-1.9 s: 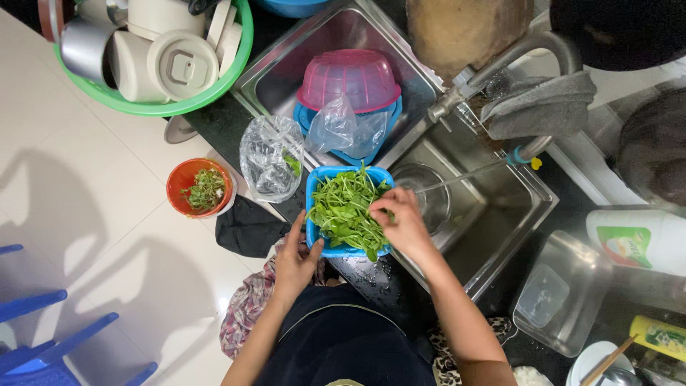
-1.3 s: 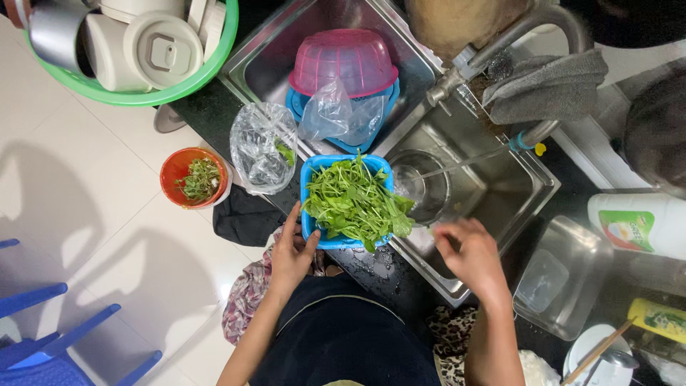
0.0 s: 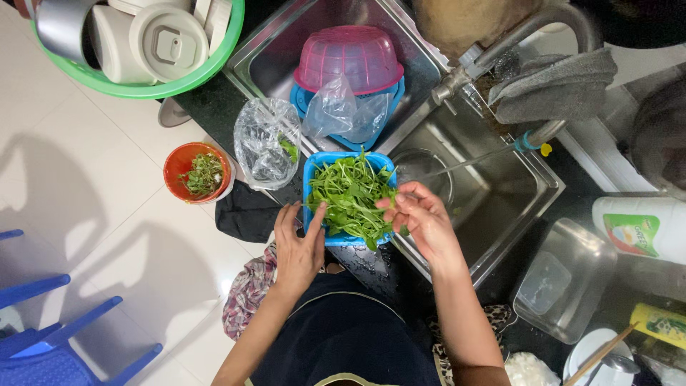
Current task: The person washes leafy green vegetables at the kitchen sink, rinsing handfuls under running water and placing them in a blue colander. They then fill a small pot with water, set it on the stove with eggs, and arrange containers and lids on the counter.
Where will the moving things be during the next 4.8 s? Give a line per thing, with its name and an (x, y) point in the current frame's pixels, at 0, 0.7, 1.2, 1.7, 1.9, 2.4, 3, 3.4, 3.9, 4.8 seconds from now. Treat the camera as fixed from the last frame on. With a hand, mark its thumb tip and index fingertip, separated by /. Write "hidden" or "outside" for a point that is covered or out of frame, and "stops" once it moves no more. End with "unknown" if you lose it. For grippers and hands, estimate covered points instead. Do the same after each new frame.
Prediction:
left hand: (320, 232)/(324, 205) (328, 238)/(332, 226) (327, 241)/(333, 228) (346, 240)/(344, 210) (345, 232)/(352, 208) (337, 234)/(344, 219) (335, 233)/(342, 218) (333, 235)/(334, 226) (334, 231)/(335, 220) (333, 233)/(298, 215)
right hand: (400, 197)/(397, 196) (348, 234)/(344, 221) (358, 241)/(357, 233) (360, 214)/(358, 205) (365, 216)/(364, 211) (432, 251)/(431, 243) (411, 229)/(415, 199) (366, 232)/(361, 214) (373, 242)/(369, 212) (429, 166)/(426, 153)

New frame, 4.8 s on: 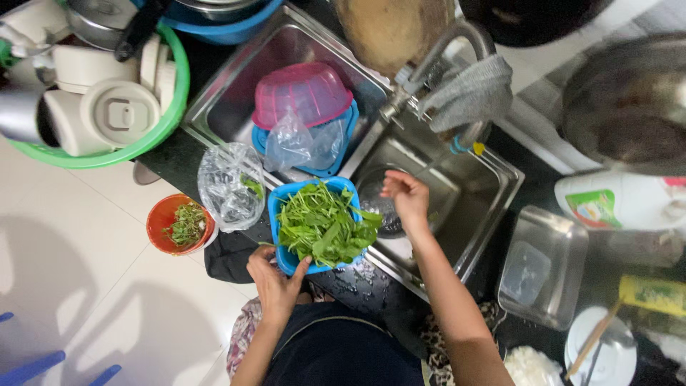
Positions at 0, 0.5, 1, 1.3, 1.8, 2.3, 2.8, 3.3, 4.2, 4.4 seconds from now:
bunch of leafy green vegetables: (324, 225) (323, 223) (321, 224) (316, 225) (317, 225) (317, 221) (321, 218) (322, 224) (420, 203) (408, 201)
left hand: (309, 261)/(271, 249) (307, 260)/(271, 251) (308, 259)/(272, 248) (308, 258)/(273, 247) (308, 257)/(273, 248) (305, 257)/(273, 247) (294, 254)/(279, 244) (294, 256)/(286, 245) (292, 260)/(283, 248) (289, 260)/(280, 249)
right hand: (391, 180)/(386, 168) (408, 104)/(395, 111) (352, 200)/(343, 194) (339, 209)/(333, 203) (356, 210)/(350, 205) (310, 272)/(307, 203) (314, 252)/(295, 214) (334, 244)/(317, 213) (444, 222)/(440, 186) (415, 214)/(435, 197)

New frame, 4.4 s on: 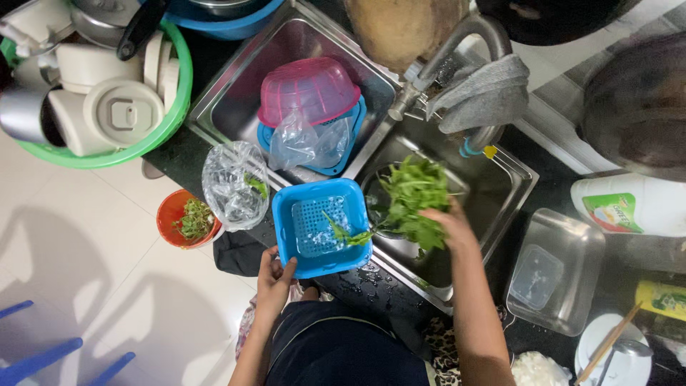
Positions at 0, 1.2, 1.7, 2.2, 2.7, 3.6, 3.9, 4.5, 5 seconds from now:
small blue square colander: (323, 226) (318, 234) (316, 233) (320, 229) (325, 225) (322, 226) (319, 227) (375, 220) (451, 266)
bunch of leafy green vegetables: (416, 200) (393, 199) (394, 198) (401, 194) stops
left hand: (294, 260)/(285, 248) (291, 266)/(284, 256) (290, 266)/(283, 255) (294, 261)/(287, 252) (298, 259)/(291, 248) (297, 259)/(289, 249) (298, 262)/(292, 245) (341, 246)/(336, 214) (401, 268)/(442, 251)
right hand: (423, 214)/(444, 197) (403, 208)/(411, 189) (369, 223)/(376, 195) (382, 242)/(374, 221) (382, 230)/(380, 224) (344, 244)/(339, 235) (339, 249)/(336, 245) (421, 221)/(415, 233) (433, 239)/(429, 233)

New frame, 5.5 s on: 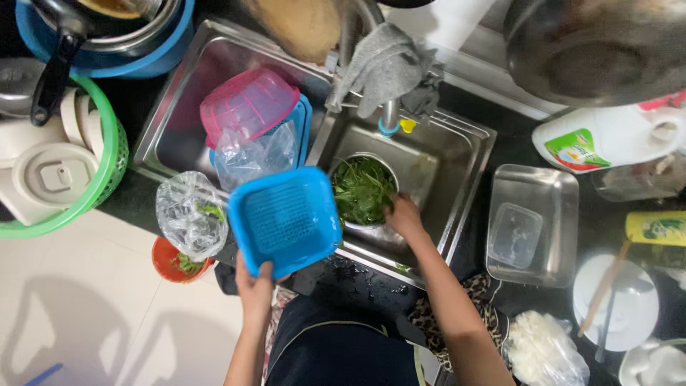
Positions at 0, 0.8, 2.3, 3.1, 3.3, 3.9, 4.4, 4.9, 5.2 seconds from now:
small blue square colander: (285, 222) (273, 249) (280, 242) (288, 235) (296, 231) (307, 231) (289, 251) (285, 258) (288, 258)
bunch of leafy green vegetables: (362, 190) (356, 186) (352, 193) (365, 191) (352, 199) (291, 231) (289, 247) stops
left hand: (269, 263)/(257, 240) (265, 289)/(259, 275) (269, 284)/(257, 269) (274, 274)/(268, 260) (280, 270)/(275, 257) (288, 267)/(282, 248) (267, 290)/(265, 272) (264, 295)/(263, 279) (266, 294)/(263, 278)
right hand: (382, 205)/(386, 188) (353, 203)/(360, 171) (377, 196)/(370, 170) (392, 201)/(390, 173) (398, 214)/(383, 181) (310, 262)/(291, 229) (346, 204)/(375, 170) (339, 188)/(379, 168) (343, 185)/(373, 168)

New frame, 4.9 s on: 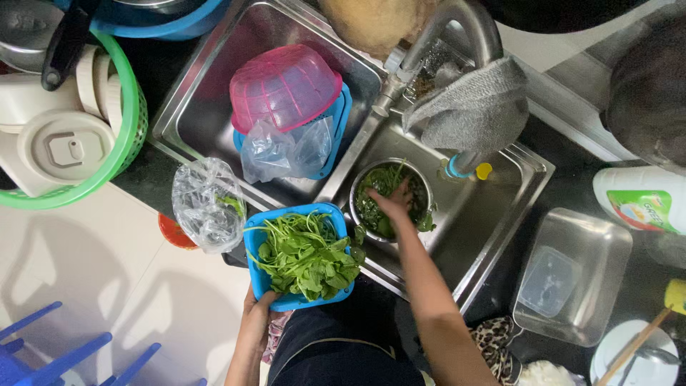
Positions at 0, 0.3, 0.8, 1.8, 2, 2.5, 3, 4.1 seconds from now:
right hand: (365, 188)/(410, 173) (369, 186)/(404, 172) (401, 198)/(409, 172) (335, 252)/(333, 225) (406, 217)/(419, 193) (376, 171)/(387, 158) (347, 224)/(358, 209) (363, 230)/(345, 216)

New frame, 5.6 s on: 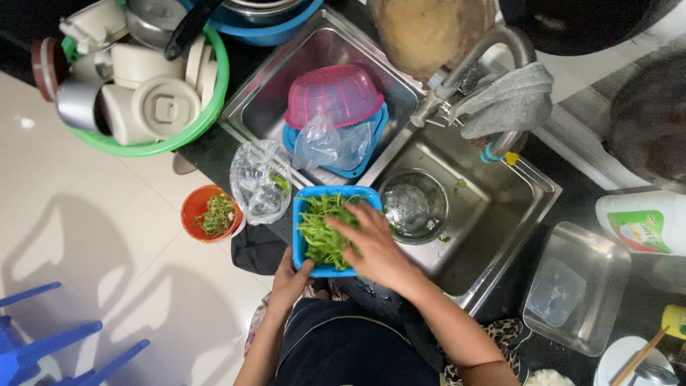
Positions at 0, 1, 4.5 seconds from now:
small blue square colander: (337, 231) (302, 247) (316, 226)
bunch of leafy green vegetables: (331, 229) (307, 253) hidden
left hand: (312, 259)/(305, 243) (266, 262)/(256, 234) (349, 234)/(284, 223)
right hand: (347, 247)/(328, 218) (392, 209)/(392, 188) unknown

